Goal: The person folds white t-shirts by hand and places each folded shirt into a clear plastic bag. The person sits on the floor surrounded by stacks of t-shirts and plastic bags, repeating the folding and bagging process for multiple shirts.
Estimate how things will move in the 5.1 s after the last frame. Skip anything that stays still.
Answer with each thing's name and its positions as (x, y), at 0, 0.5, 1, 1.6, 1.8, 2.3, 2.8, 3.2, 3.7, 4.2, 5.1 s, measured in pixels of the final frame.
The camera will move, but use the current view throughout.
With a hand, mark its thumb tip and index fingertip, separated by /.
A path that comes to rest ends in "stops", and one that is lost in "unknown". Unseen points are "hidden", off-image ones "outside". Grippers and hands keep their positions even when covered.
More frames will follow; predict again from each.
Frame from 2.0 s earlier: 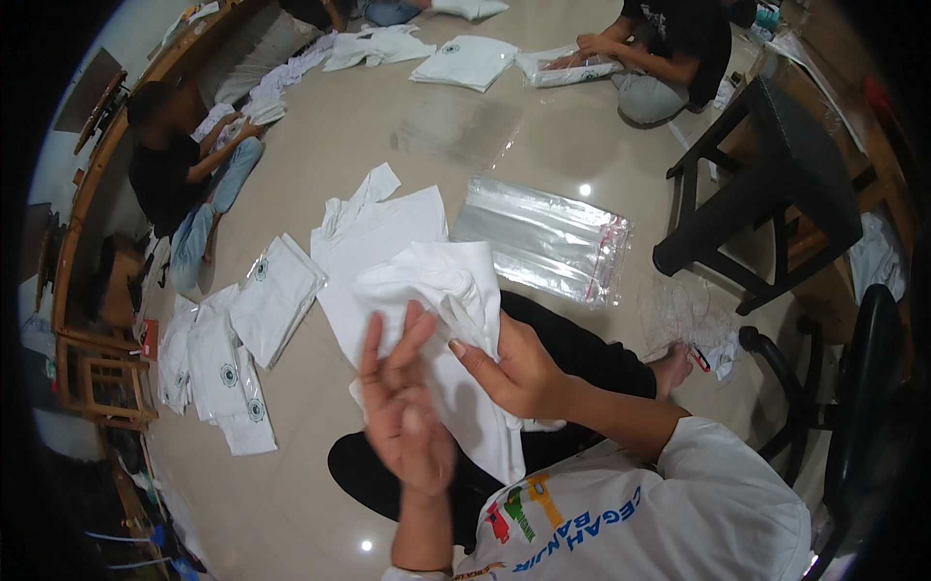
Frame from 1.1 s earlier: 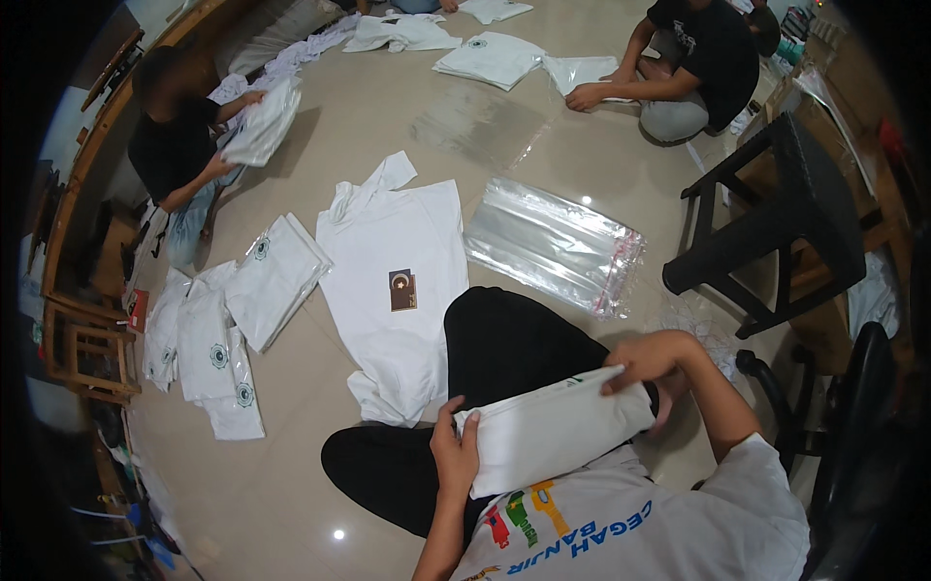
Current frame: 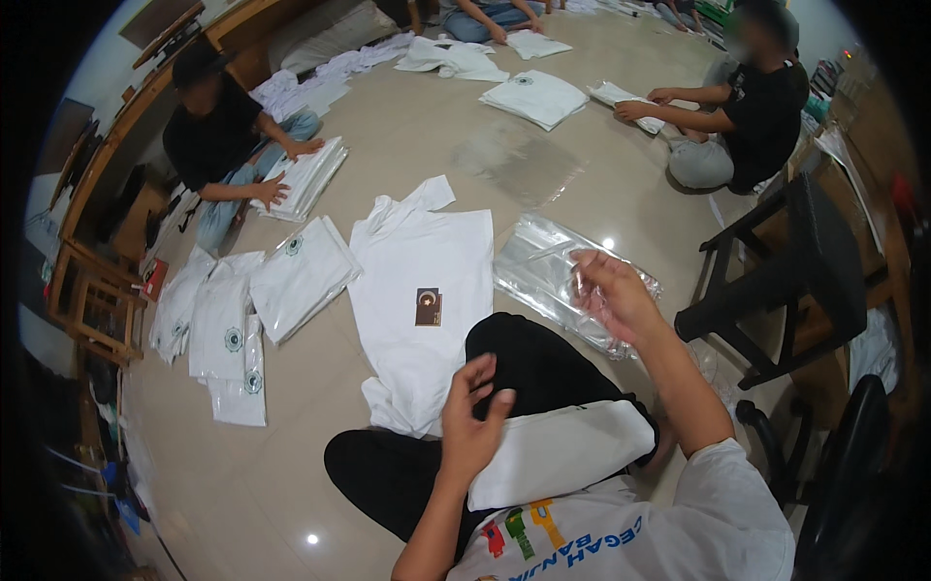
folded white t-shirt with green logo: (560, 452) (560, 452) (560, 452) (549, 459) (549, 458) (555, 456) (568, 408) (565, 408) (564, 404) (554, 411) (533, 390)
clear plastic bag: (560, 279) (501, 361) (479, 371) (418, 385) (440, 378) (477, 376) (499, 356) (522, 367) (539, 375) (539, 386) (526, 404)
left hand: (505, 387)/(488, 361) (493, 362)/(487, 358) (458, 393)/(425, 365) (347, 410)/(326, 386) (383, 421)/(378, 397) (425, 397)/(434, 385) (498, 394)/(502, 377) (529, 399)/(531, 375) (535, 403)/(491, 366) (542, 428)/(536, 405) (476, 435)/(461, 423)
right hand: (584, 259)/(573, 260) (511, 382)/(512, 363) (509, 347)/(505, 339) (549, 456)/(546, 412) (549, 459)/(544, 423) (586, 463)/(549, 428) (588, 418)/(571, 381) (583, 406)/(568, 379) (582, 401)/(578, 366) (570, 409)/(586, 373) (573, 428)/(587, 408)

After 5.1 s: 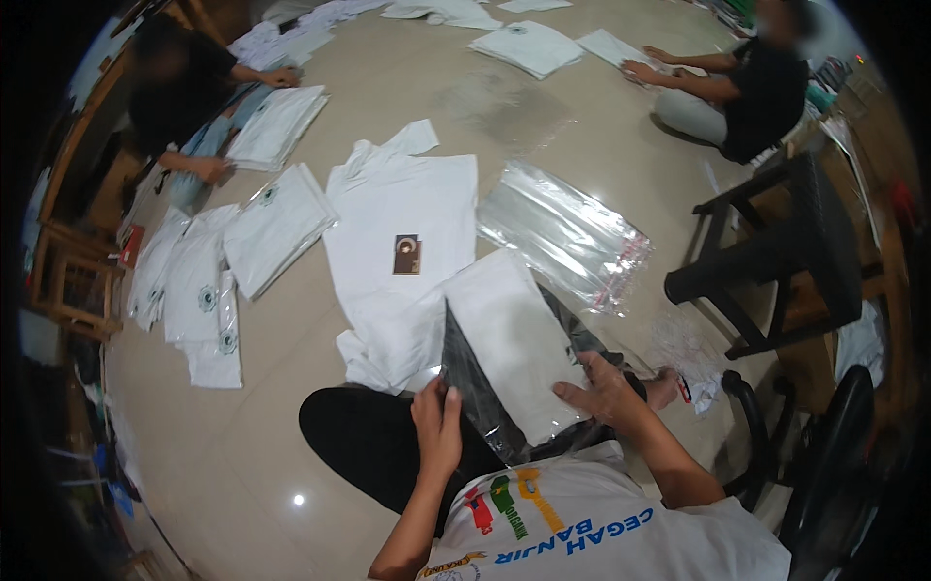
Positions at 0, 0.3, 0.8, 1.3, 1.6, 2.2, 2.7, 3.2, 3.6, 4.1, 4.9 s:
folded white t-shirt with green logo: (516, 346) (524, 328) (534, 321) (524, 340) (517, 349) (514, 347) (508, 337) (503, 342) (498, 344) (497, 343) (502, 333)
clear plastic bag: (509, 360) (530, 342) (514, 338) (509, 343) (517, 354) (514, 350) (505, 343) stops
left hand: (456, 394)/(440, 379) (473, 329)/(459, 303) (471, 340)/(454, 310) (407, 357)/(455, 319) (434, 355)/(454, 324) (411, 341)/(442, 311) (404, 341)/(433, 312) (418, 344)/(446, 324) (417, 347)/(446, 324) (420, 359)/(447, 330) (432, 355)/(454, 331)
right hand: (558, 387)/(573, 367) (585, 364)/(596, 338) (590, 373)/(599, 358) (526, 448)/(513, 421) (539, 394)/(539, 341) (484, 351)/(476, 312) (445, 355)/(433, 324) (452, 351)/(448, 317) (470, 363)/(481, 344) (468, 365)/(469, 344) (494, 397)/(471, 368)

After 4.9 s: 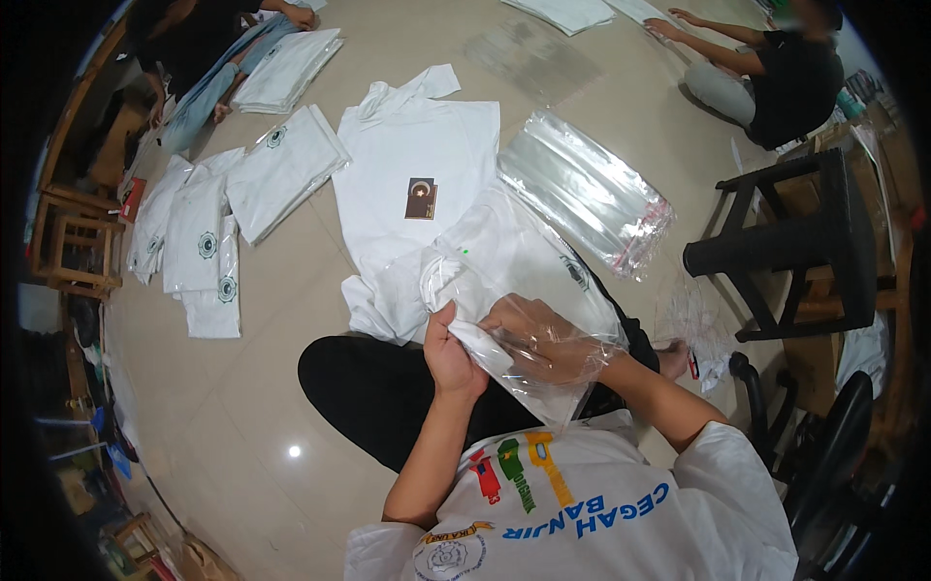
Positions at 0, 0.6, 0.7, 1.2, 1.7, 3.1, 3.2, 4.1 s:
folded white t-shirt with green logo: (521, 285) (515, 300) (515, 300) (514, 296) (510, 287) (506, 297) (503, 297) (531, 308)
clear plastic bag: (521, 302) (518, 307) (518, 306) (514, 301) (510, 292) (512, 304) (509, 304) (540, 313)
left hand: (444, 304)/(469, 280) (426, 295)/(438, 276) (431, 295)/(411, 281) (421, 282)/(414, 261) (433, 288)/(423, 265) (413, 288)/(408, 278) (402, 291)/(389, 287) (599, 274)/(589, 261)
right hand: (508, 353)/(486, 321) (504, 383)/(470, 349) (505, 384)/(471, 350) (479, 321)/(466, 270) (439, 309)/(423, 276) (522, 388)/(489, 374) (529, 393)/(496, 368) (611, 304)/(614, 287)

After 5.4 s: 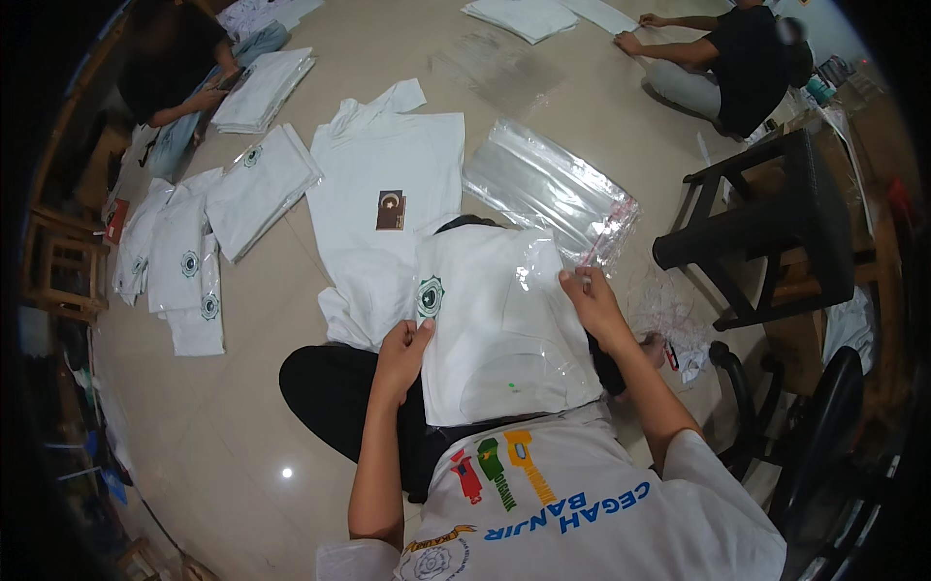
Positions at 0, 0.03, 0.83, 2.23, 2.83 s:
folded white t-shirt with green logo: (503, 327) (504, 326) (502, 333) (503, 323) (486, 206)
clear plastic bag: (506, 327) (507, 326) (505, 333) (505, 323) (489, 206)
left hand: (429, 322)/(426, 336) (429, 329)/(427, 344) (421, 326)/(426, 339) (418, 244)/(435, 257) (347, 256)/(334, 221)
right hand: (558, 276)/(571, 277) (559, 287)/(573, 288) (578, 299)/(575, 299) (577, 301)/(572, 315) (642, 185)/(630, 145)

